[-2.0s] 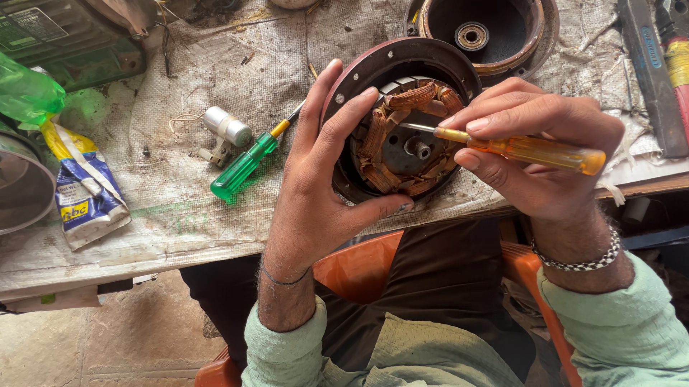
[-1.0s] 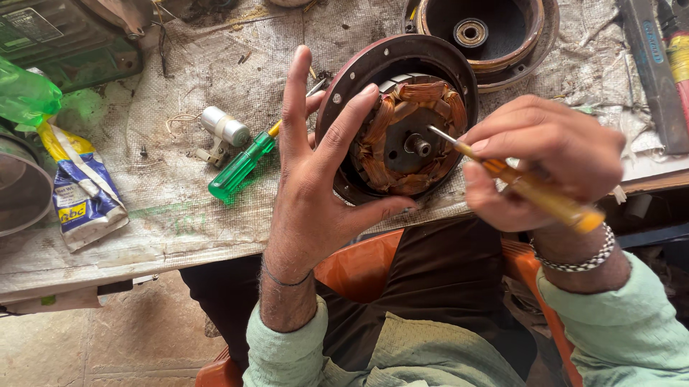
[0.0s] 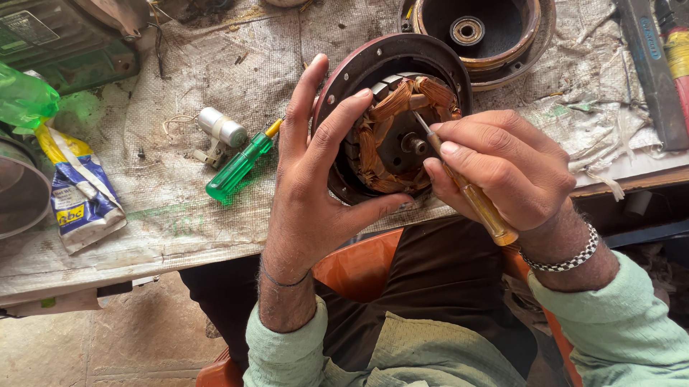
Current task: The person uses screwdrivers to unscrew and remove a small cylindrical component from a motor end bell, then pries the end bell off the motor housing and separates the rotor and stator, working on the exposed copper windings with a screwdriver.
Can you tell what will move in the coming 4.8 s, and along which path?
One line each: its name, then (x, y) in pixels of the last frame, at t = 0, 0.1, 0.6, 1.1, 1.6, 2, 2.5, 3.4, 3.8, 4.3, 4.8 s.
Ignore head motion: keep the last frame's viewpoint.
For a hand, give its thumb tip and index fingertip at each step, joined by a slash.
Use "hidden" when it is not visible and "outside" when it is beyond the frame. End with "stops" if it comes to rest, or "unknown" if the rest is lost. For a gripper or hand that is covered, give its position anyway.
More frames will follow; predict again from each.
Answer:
yellow-handled screwdriver: (468, 185) (473, 183) (477, 175) (477, 176) (516, 101) (493, 108) (545, 106) (559, 144) (537, 95) (514, 131) (462, 155)
copper-wound stator in round dark housing: (394, 123) (395, 122) (392, 123) (394, 122) (403, 125) (396, 131) (417, 143) (402, 139) stops
left hand: (414, 209)/(365, 101) (411, 207)/(366, 101) (394, 193)/(358, 104) (419, 210)/(372, 91) (410, 202)/(367, 93) (403, 192)/(357, 96) (437, 208)/(337, 95) (421, 196)/(322, 87) (420, 199)/(321, 89) (415, 201)/(317, 88) (412, 202)/(314, 89)
right hand: (428, 152)/(452, 144) (427, 152)/(451, 144) (422, 158)/(442, 140) (439, 153)/(455, 137) (472, 88)/(492, 78) (457, 100)/(475, 84) (489, 90)/(509, 77) (520, 129)/(539, 107) (484, 92)/(512, 61) (464, 138)/(512, 101) (428, 160)/(469, 136)

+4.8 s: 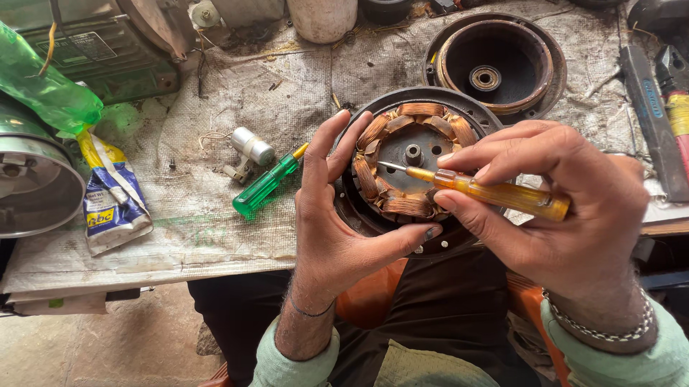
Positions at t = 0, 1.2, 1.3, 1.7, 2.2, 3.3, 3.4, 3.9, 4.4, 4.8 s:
yellow-handled screwdriver: (479, 189) (479, 189) (478, 188) (474, 187) (474, 185) (474, 184) (476, 185) (474, 194) (471, 194) (466, 196)
right hand: (446, 191)/(488, 172) (446, 196)/(489, 172) (445, 198)/(488, 172) (444, 198)/(484, 174) (443, 199)/(478, 176) (451, 202)/(467, 188) (452, 201)/(469, 189) (444, 203)/(464, 193) (443, 202)/(461, 193) (442, 205)/(456, 196)

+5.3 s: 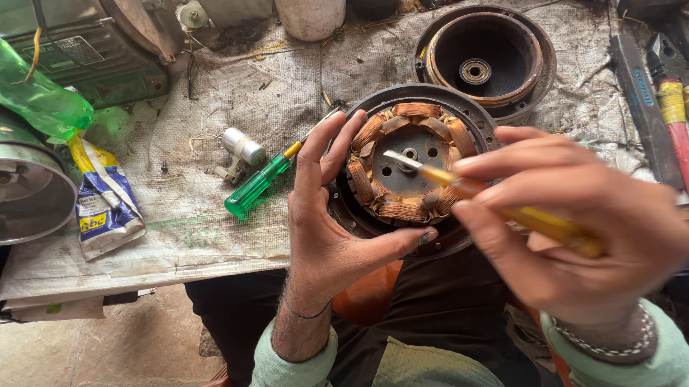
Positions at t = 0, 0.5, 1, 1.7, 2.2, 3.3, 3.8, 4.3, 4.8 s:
yellow-handled screwdriver: (495, 202) (551, 125) (526, 122) (499, 170) (478, 206) (512, 183) (488, 190) (479, 189) (482, 186)
copper-wound stator in round dark housing: (412, 169) (415, 169) (414, 170) (418, 170) (418, 171) (429, 176) (421, 173) (425, 177) (426, 178)
left hand: (426, 235)/(338, 121) (428, 234)/(334, 117) (435, 242)/(330, 119) (441, 242)/(340, 121) (445, 246)/(341, 117) (448, 240)/(363, 127) (445, 243)/(342, 121) (445, 245)/(357, 128) (445, 249)/(362, 132)
right hand: (469, 192)/(501, 180) (509, 123)/(548, 110) (485, 133)/(514, 110) (467, 169)/(499, 157) (463, 222)/(449, 169) (491, 194)/(471, 145) (481, 202)/(456, 161) (480, 208)/(459, 160) (489, 201)/(465, 154)

